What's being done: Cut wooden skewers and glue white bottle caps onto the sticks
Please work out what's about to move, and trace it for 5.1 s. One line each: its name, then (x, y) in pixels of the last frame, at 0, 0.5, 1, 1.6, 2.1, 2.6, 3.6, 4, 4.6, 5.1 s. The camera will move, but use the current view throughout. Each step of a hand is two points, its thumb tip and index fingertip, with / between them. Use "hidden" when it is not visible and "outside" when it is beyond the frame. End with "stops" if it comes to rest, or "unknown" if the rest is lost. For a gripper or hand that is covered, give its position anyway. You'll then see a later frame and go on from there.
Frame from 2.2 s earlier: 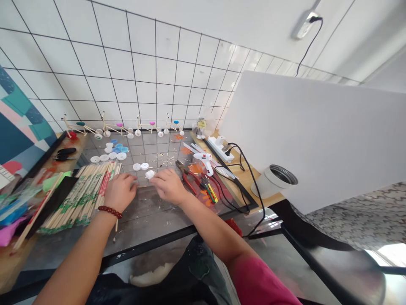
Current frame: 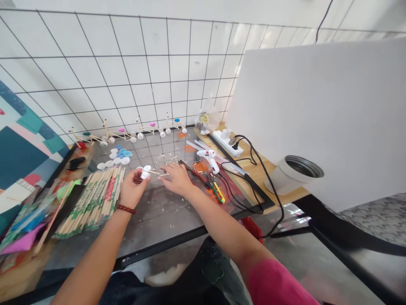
right hand: (159, 177)/(160, 169) (159, 179)/(156, 172) (154, 181)/(150, 174) (158, 177)/(152, 172) (160, 176)/(156, 169) (167, 168)/(163, 163) (164, 171)/(160, 167) (167, 166)/(163, 162) (167, 179)/(165, 177) (169, 176)/(165, 175)

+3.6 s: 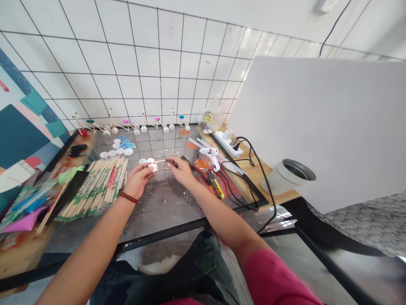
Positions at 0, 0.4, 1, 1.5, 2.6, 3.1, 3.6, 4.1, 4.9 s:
short wooden stick: hidden hidden hidden (164, 167) (166, 167) (165, 167) (170, 175) (175, 183) (175, 183)
right hand: (168, 164)/(164, 160) (171, 160)/(168, 156) (170, 172)/(168, 170) (172, 170)/(167, 169) (162, 165)/(165, 161) (163, 166)/(167, 163) (178, 156)/(174, 152) (175, 167)/(171, 167) (174, 169)/(174, 169)

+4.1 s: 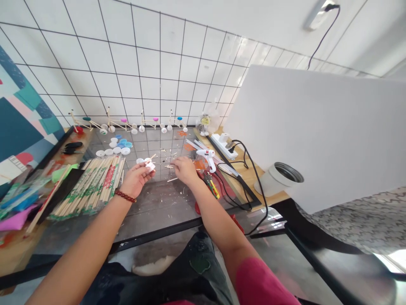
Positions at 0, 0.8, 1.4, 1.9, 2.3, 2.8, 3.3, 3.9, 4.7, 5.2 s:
short wooden stick: hidden (168, 169) (160, 169) (159, 170) (159, 170) (158, 168) (158, 169) (163, 174) stops
left hand: (151, 168)/(149, 165) (151, 168)/(149, 165) (153, 168)/(152, 163) (157, 173)/(152, 164) (157, 173)/(152, 164) (155, 171)/(148, 163) (156, 172)/(150, 163) (160, 176)/(155, 165) stops
right hand: (172, 168)/(168, 167) (171, 169)/(171, 169) (163, 169)/(160, 168) (161, 169)/(160, 165) (160, 170)/(160, 162) (169, 170)/(169, 164) (168, 171)/(169, 172) (165, 166)/(168, 165) stops

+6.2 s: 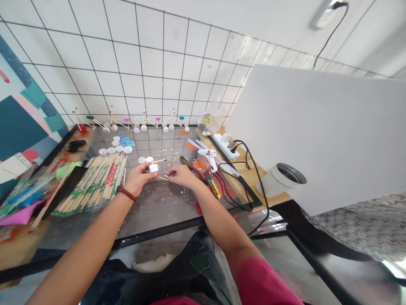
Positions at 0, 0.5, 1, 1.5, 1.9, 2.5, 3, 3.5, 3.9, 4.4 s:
white bottle cap with attached stick: (154, 168) (155, 167) (158, 168) (160, 169) (159, 169) (157, 168) (157, 171) (158, 174) (146, 171) (145, 173)
red-handled pliers: (191, 168) (191, 168) (191, 168) (191, 168) (191, 168) (191, 168) (191, 168) (191, 168) (186, 171) (180, 169)
left hand: (160, 174)/(156, 164) (161, 174)/(157, 165) (161, 170)/(158, 167) (162, 173)/(160, 165) (162, 172)/(160, 166) (161, 172)/(158, 163) (158, 167)/(157, 168) (160, 168)/(159, 168) (148, 164)/(148, 164) (149, 164)/(147, 165)
right hand: (170, 179)/(167, 179) (165, 170)/(165, 167) (161, 170)/(162, 170) (165, 164)/(167, 163) (167, 163)/(167, 165) (166, 163)/(167, 164) (165, 164)/(166, 164) (165, 163)/(166, 165) (188, 168)/(192, 168) (185, 170)/(193, 179)

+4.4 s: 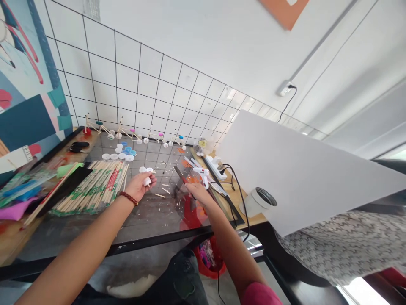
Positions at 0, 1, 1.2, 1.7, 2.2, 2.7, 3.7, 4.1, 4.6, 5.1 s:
red-handled pliers: (184, 180) (162, 187) (162, 187) (162, 186) (163, 185) (163, 185) (161, 186) (162, 182) (162, 184) (165, 180)
right hand: (183, 183)/(190, 193) (165, 195)/(166, 198) (165, 196)/(168, 199) (165, 198)/(168, 188) (170, 197)/(168, 192) (166, 194)/(168, 194) (168, 195)/(166, 188) (168, 189)/(170, 182) (169, 191)/(169, 186) (171, 188)/(171, 183)

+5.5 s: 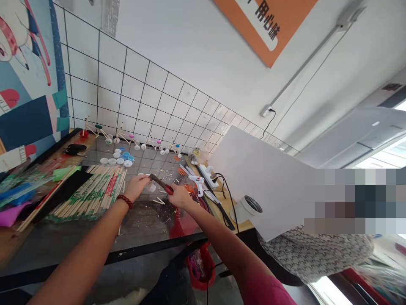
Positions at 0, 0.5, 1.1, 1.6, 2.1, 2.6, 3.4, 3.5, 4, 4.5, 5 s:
white bottle cap with attached stick: (152, 187) (152, 188) (153, 169) (140, 169) (142, 167) hidden hidden hidden hidden hidden (150, 187)
red-handled pliers: (166, 187) (165, 186) (166, 173) (155, 176) (156, 176) (166, 181) (163, 183) (162, 182) (158, 181) (172, 183) (177, 191)
left hand: (150, 178)/(152, 181) (151, 182)/(151, 186) (159, 178)/(152, 171) (170, 189)/(163, 181) (170, 187)/(163, 182) (152, 174)/(155, 171) (148, 176)/(153, 182) (148, 177)/(151, 183) (146, 176)/(149, 183) unknown
right hand: (169, 196)/(169, 192) (169, 195)/(170, 190) (165, 186)/(163, 184) (152, 187)/(150, 185) (151, 186)/(149, 186) (168, 191)/(167, 187) (168, 192)/(167, 187) (167, 191)/(167, 186) (165, 187)/(165, 179) (173, 188)/(179, 186) (173, 193)/(182, 190)

